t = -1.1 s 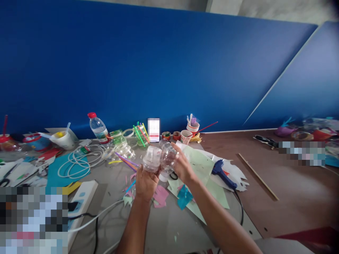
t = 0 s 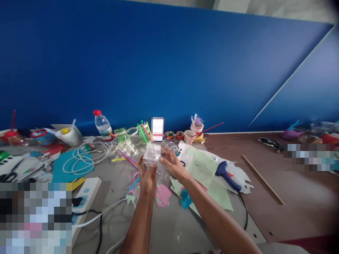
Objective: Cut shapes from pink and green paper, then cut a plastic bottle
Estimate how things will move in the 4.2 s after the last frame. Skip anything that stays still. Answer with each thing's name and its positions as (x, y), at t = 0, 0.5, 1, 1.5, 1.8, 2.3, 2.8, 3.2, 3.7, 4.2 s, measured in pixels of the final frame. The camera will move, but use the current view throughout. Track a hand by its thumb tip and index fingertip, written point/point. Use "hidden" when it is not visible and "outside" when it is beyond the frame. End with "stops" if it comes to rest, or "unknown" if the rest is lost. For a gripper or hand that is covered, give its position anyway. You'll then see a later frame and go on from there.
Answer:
clear cut plastic bottle section: (153, 153) (170, 157) (174, 156) (175, 157) (171, 158) (172, 157) (167, 164) (169, 165) (168, 166) (164, 165)
left hand: (154, 163)/(144, 154) (164, 166)/(160, 161) (154, 164)/(154, 164) (159, 164)/(158, 165) (159, 163)/(160, 161) (163, 164)/(164, 158) (159, 162)/(165, 157) (160, 163)/(166, 160) (157, 163)/(166, 160) (166, 167)/(156, 157)
right hand: (161, 157)/(163, 148) (173, 163)/(169, 157) (182, 158)/(175, 158) (184, 157)/(176, 158) (180, 162)/(173, 157) (175, 167)/(176, 148) (181, 166)/(170, 157) (179, 158)/(172, 157) (178, 159)/(170, 160) (182, 161)/(171, 153)

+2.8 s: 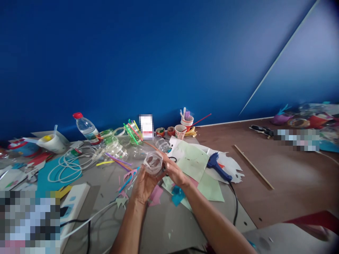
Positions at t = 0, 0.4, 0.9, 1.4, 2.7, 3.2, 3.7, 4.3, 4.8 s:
clear cut plastic bottle section: (154, 163) (156, 164) (155, 165) (152, 164) (136, 161) (139, 161) stops
left hand: (145, 163)/(153, 156) (146, 163)/(153, 159) (143, 163)/(154, 159) (154, 166)/(144, 157) (125, 164)/(130, 156) (130, 162)/(134, 156) (129, 163)/(133, 159) stops
right hand: (166, 164)/(157, 156) (166, 155)/(160, 155) (165, 157)/(158, 158) (168, 158)/(158, 151) (167, 167)/(166, 161) (170, 168)/(167, 164) (171, 162)/(168, 160) (157, 168)/(154, 163) (157, 171)/(155, 166)

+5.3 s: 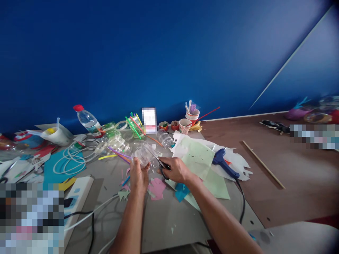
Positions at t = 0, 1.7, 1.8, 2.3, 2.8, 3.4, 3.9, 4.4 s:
black-handled scissors: (160, 162) (165, 159) (169, 156) (162, 158) (162, 158) (167, 156) (163, 161) (165, 159)
right hand: (159, 170)/(157, 166) (161, 163)/(159, 158) (162, 160)/(160, 155) (160, 165)/(159, 161) (163, 165)/(160, 158) (164, 162)/(163, 156) (158, 162)/(158, 157) unknown

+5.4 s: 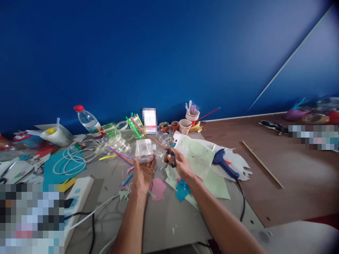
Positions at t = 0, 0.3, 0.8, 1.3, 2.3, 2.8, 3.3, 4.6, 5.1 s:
clear cut plastic bottle section: (144, 150) (141, 149) (143, 149) (136, 150) (136, 150) (144, 151) (161, 150) (140, 149) (139, 149)
black-handled scissors: (170, 154) (164, 166) (163, 163) (161, 167) (160, 168) (168, 154) (174, 155) (162, 168) (165, 164)
left hand: (136, 155)/(144, 154) (135, 156)/(142, 155) (139, 157)/(141, 157) (137, 157)/(137, 157) (138, 157)/(134, 153) (147, 157)/(141, 152) (148, 159)/(149, 153) (139, 157)/(138, 157) (140, 157)/(135, 152)
right hand: (170, 154)/(164, 150) (171, 167)/(160, 174) (170, 166)/(158, 171) (167, 168)/(157, 175) (165, 169)/(155, 176) (171, 155)/(162, 152) (169, 155)/(166, 147) (166, 171)/(156, 177) (168, 163)/(159, 172)

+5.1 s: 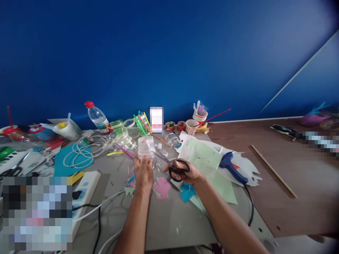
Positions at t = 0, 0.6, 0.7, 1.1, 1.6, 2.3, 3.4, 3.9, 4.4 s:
clear cut plastic bottle section: (146, 147) (147, 147) (147, 147) (149, 148) (152, 150) (169, 152) (152, 153) stops
black-handled scissors: (171, 164) (173, 162) (173, 162) (182, 150) (177, 163) (185, 149) (173, 164) (173, 164) (176, 161)
left hand: (147, 155)/(141, 150) (147, 155)/(141, 147) (148, 155)/(142, 146) (152, 155)/(140, 149) (157, 157)/(137, 149) (170, 164)/(162, 151) (148, 154)/(149, 150) unknown
right hand: (175, 162)/(165, 171) (177, 158)/(168, 171) (177, 158)/(167, 171) (185, 149)/(173, 149) (180, 160)/(167, 163) (177, 150)/(178, 143) (178, 164)/(169, 173) (176, 161)/(170, 171) (180, 158)/(173, 172)

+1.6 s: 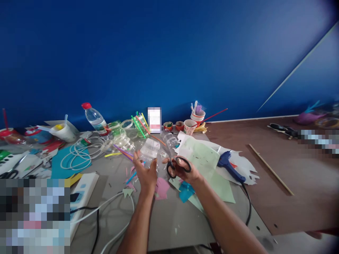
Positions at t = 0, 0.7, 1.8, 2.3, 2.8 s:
clear cut plastic bottle section: (150, 150) (167, 153) (150, 154) stops
black-handled scissors: (174, 164) (182, 149) (171, 164) (171, 164) (174, 161)
left hand: (155, 158)/(135, 150) (168, 164)/(159, 152) (146, 155)/(147, 150) unknown
right hand: (178, 160)/(165, 163) (175, 151)/(176, 143) (176, 164)/(167, 174) (174, 161)/(168, 171) (177, 158)/(170, 172)

